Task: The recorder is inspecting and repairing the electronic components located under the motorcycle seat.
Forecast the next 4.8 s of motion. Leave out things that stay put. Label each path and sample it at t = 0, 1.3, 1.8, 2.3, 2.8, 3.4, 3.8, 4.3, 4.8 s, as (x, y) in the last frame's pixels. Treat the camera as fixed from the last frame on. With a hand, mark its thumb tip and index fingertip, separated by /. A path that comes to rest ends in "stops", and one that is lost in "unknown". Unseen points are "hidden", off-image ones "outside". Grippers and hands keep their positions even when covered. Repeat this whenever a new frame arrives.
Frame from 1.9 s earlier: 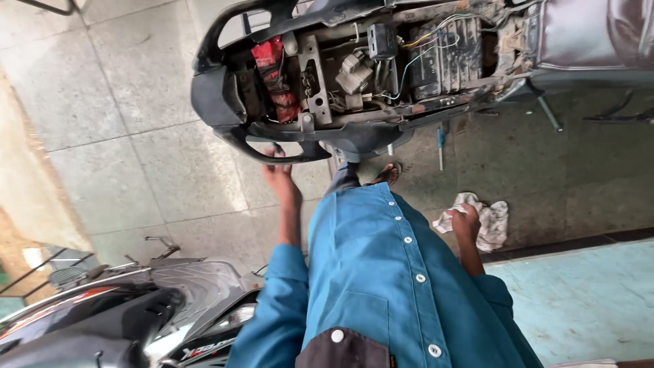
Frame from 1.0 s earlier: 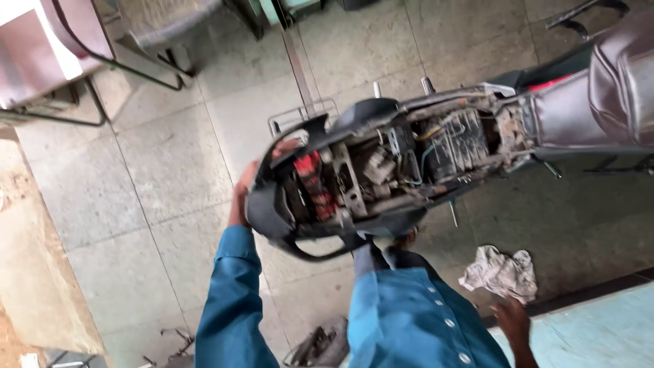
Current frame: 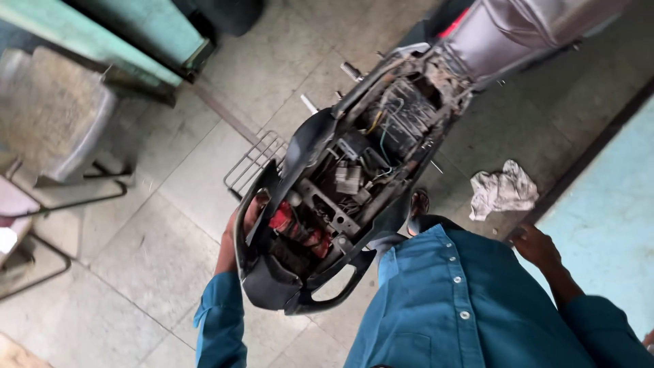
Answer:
motorcycle key with black head: hidden hidden hidden hidden hidden (131, 139) (200, 25) (277, 55) outside
left hand: (274, 200)/(273, 192) (294, 155)/(294, 143) (267, 207)/(274, 194) (272, 201)/(275, 194) (255, 189)/(265, 187) (147, 140)/(151, 136) (180, 10)/(183, 13) outside outside
right hand: (512, 238)/(520, 223) (391, 249)/(392, 233) (315, 285)/(318, 267) (313, 283)/(316, 263) (312, 285)/(327, 262) (288, 280)/(296, 269) (181, 59)/(203, 40) (271, 58)/(274, 54) outside

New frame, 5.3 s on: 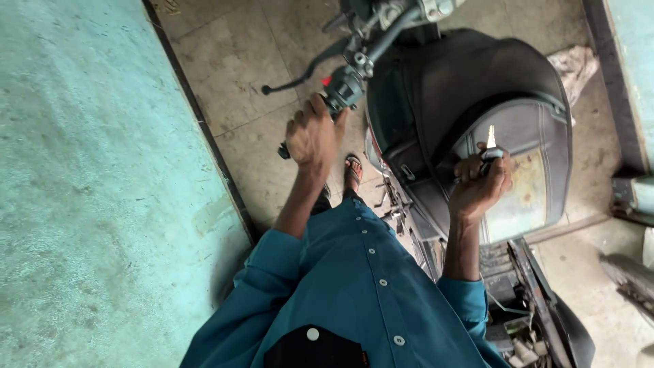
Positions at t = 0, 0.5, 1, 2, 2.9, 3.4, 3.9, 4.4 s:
motorcycle key with black head: (492, 152) (478, 147) (475, 145) (469, 136) (471, 163) outside outside outside
right hand: (506, 162)/(483, 150) (492, 147)/(472, 152) (489, 143)/(470, 150) (476, 138)/(464, 144) (469, 163)/(466, 156) outside outside outside

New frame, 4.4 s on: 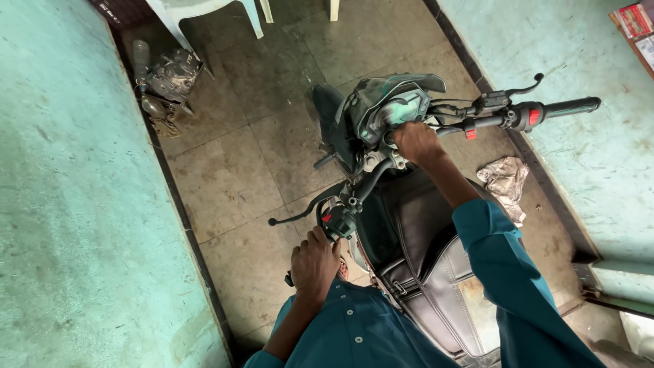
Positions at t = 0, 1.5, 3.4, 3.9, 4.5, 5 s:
left hand: (341, 240)/(318, 238) (338, 236)/(311, 220) unknown
right hand: (401, 136)/(406, 138) outside outside outside outside outside

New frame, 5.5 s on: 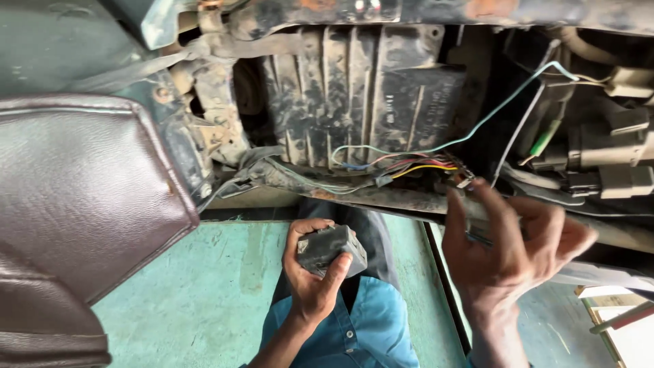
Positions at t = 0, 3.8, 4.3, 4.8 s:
black plastic module casing: (331, 250) hidden (403, 360) (470, 330)
small circuit board with coloured wires: (460, 174) (433, 145) (462, 67) (462, 67)
right hand: (454, 203)/(474, 188) (470, 286)/(477, 268) outside/(391, 329) (453, 345)/(458, 322)

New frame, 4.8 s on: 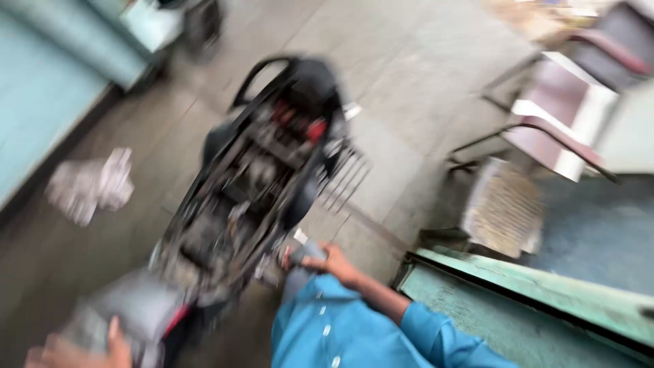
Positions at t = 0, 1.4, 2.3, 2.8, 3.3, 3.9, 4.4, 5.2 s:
black plastic module casing: (308, 254) (240, 223) (235, 223) (222, 225) (220, 237) (232, 232) (238, 225) (231, 222)
right hand: (302, 265)/(306, 257) (238, 226)/(252, 217) (236, 230)/(247, 217) (225, 230)/(237, 219) (228, 235)/(216, 239) (240, 236)/(239, 231) (245, 231)/(249, 220) (238, 229)/(241, 215)

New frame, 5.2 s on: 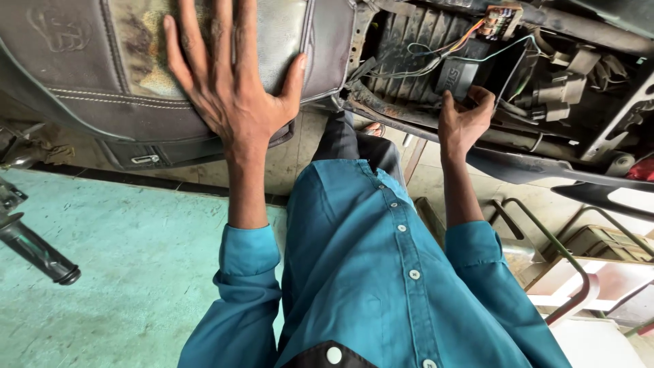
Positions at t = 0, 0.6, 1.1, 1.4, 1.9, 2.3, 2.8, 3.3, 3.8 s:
black plastic module casing: (457, 78) (451, 73) (448, 68) (447, 81) (455, 76) (458, 71) (466, 87) (560, 24) (549, 24)
right hand: (448, 93)/(474, 90) (471, 83)/(485, 70) (468, 73)/(473, 69) (470, 81)/(475, 77) (468, 84)/(477, 74) (438, 91)/(479, 63) (449, 107)/(488, 79) (536, 59)/(588, 13) (517, 57)/(573, 10)

